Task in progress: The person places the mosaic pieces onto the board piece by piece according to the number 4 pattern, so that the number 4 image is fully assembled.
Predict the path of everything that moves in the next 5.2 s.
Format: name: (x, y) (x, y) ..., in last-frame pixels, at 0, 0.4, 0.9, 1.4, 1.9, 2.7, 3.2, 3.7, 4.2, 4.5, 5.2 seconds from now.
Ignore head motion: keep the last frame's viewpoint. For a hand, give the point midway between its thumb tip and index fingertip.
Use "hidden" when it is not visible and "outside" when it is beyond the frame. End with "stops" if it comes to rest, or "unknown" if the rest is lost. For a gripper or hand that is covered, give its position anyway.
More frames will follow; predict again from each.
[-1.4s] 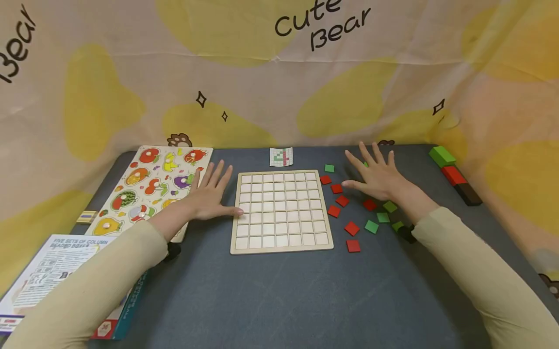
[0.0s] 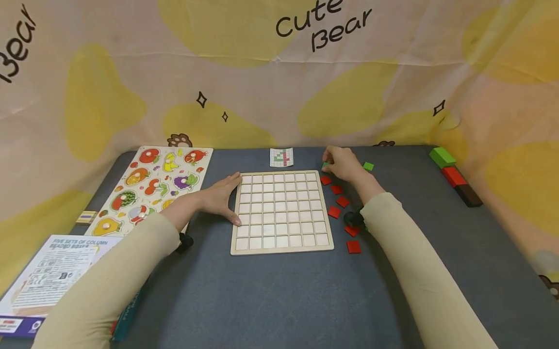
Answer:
green square tile: (326, 165) (295, 172) (289, 177) stops
green square tile: (377, 191) (377, 191) (377, 191) (377, 191) (377, 191) (339, 180) (283, 183) (278, 187) stops
right hand: (320, 166) (290, 169) (286, 176) (315, 167) (374, 188) (335, 178) (280, 180) (276, 186) (315, 168) (354, 161) (366, 168)

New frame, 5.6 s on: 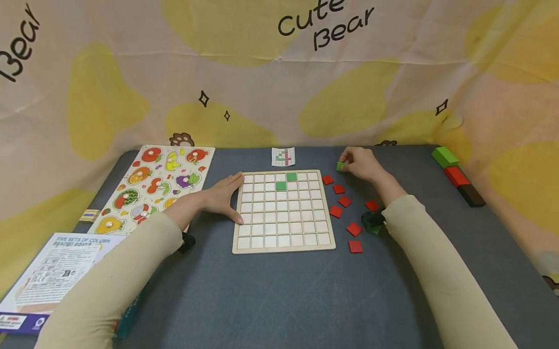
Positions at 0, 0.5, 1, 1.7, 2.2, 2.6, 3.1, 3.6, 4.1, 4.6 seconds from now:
light green square tile: (341, 167) (280, 186) (269, 195) stops
light green square tile: (392, 207) (392, 207) (392, 207) (392, 207) (392, 207) (392, 207) (392, 207) (377, 194) (290, 189) (258, 205)
right hand: (338, 165) (277, 184) (267, 192) (286, 185) (353, 199) (378, 217) (389, 210) (375, 194) (286, 188) (255, 201)

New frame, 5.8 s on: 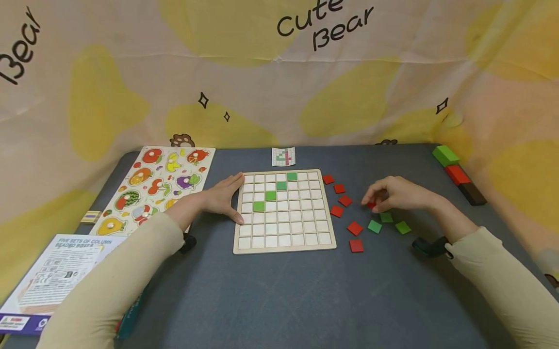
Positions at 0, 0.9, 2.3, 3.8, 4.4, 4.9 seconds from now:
green square tile: (386, 217) (378, 211) (258, 218) stops
light green square tile: (403, 227) (403, 227) (403, 227) (402, 225) (335, 197) (276, 208)
right hand: (364, 209) (376, 211) (257, 218) (401, 228) (331, 197) (273, 204)

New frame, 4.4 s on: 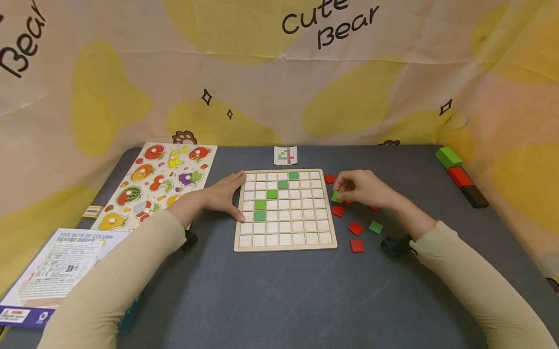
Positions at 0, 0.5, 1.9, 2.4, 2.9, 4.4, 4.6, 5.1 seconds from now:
light green square tile: (337, 197) (278, 207) (272, 215) stops
green square tile: (376, 227) (376, 227) (376, 227) (376, 227) (377, 226) (284, 216) stops
right hand: (333, 196) (275, 202) (323, 207) (376, 226) (374, 227) (284, 213) (288, 204) (321, 177)

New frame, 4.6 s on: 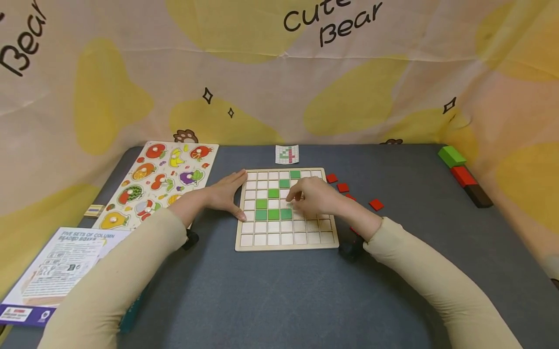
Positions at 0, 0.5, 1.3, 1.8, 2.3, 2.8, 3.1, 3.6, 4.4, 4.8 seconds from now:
red square tile: (332, 178) (332, 178) (332, 178) (309, 180) (296, 182) stops
red square tile: (343, 187) (343, 187) (343, 187) (343, 187) (343, 187) (343, 187) (343, 187) (344, 189) (309, 183) (296, 190)
right hand: (289, 204) (323, 177) (326, 179) (305, 178) (293, 178) (294, 185) (311, 180) (342, 190) (306, 182) (294, 188)

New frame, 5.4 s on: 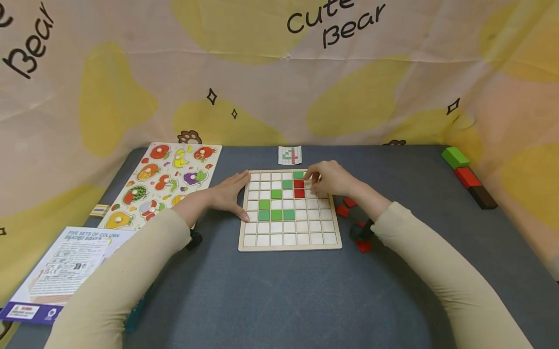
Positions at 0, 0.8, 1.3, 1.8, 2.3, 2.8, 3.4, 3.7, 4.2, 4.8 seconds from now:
red square tile: (350, 202) (351, 201) (339, 187) (302, 199) (299, 204) stops
red square tile: (342, 211) (342, 211) (342, 211) (342, 211) (342, 211) (342, 211) (344, 209) (338, 201) (303, 209) (301, 214)
right hand: (306, 186) (350, 203) (337, 187) (301, 196) (301, 204) (331, 204) (344, 211) (335, 201) (301, 206) (300, 213)

